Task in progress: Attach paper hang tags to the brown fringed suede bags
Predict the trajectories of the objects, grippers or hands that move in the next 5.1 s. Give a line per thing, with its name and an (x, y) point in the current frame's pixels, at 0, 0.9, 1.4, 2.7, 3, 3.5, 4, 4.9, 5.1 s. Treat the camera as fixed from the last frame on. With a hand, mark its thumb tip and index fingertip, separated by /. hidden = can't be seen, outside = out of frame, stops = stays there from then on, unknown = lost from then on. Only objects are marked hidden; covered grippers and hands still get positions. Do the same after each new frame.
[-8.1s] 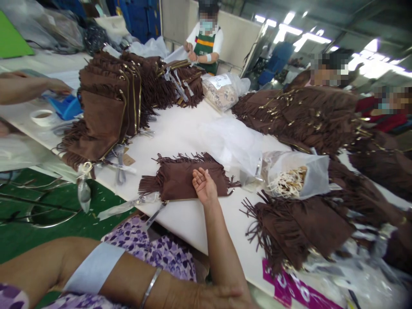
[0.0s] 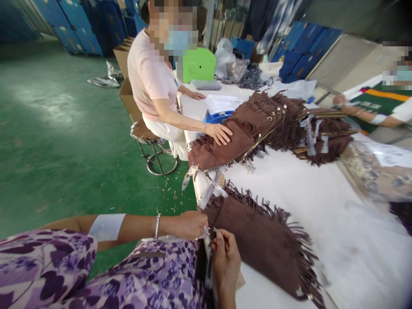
brown fringed suede bag: (259, 240) (252, 235) (248, 228) (244, 224) (244, 221) (242, 218) (242, 217) (247, 221) (246, 222)
paper hang tag with string loop: (239, 280) (233, 277) (231, 272) (228, 267) hidden hidden hidden hidden hidden
left hand: (201, 232)/(204, 233) (201, 239)/(202, 243) (199, 239)/(202, 242) (201, 231)/(200, 232) (201, 226)/(201, 230) (200, 221)/(200, 224) (202, 241)/(195, 247) (200, 236)/(201, 229) (196, 234)/(200, 229)
right hand: (220, 235)/(218, 233) (210, 235)/(208, 235) (208, 233)/(207, 233) (205, 231)/(203, 230) (206, 233)/(204, 231) (209, 232)/(208, 234) (204, 242)/(201, 241) (208, 233)/(208, 233) (209, 233)/(209, 234)

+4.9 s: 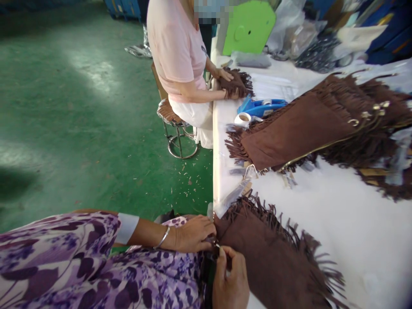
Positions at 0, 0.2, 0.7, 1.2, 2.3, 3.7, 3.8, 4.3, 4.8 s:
brown fringed suede bag: (276, 256) (275, 256) (275, 255) (274, 253) (273, 252) (276, 257) (276, 257) (276, 257) (275, 266)
left hand: (212, 248)/(214, 239) (208, 243)/(213, 239) (205, 243)/(214, 243) (206, 245)/(209, 243) (219, 237)/(213, 241) (228, 224)/(223, 232) (229, 223)/(223, 231) (224, 244)/(223, 242) (224, 239)/(221, 239)
right hand: (224, 254)/(222, 251) (224, 253)/(223, 250) (221, 250)/(220, 248) (218, 249)/(218, 244) (218, 250)/(216, 241) (225, 241)/(221, 238) (225, 241)/(222, 238) (230, 244)/(228, 242) (224, 255)/(223, 251)

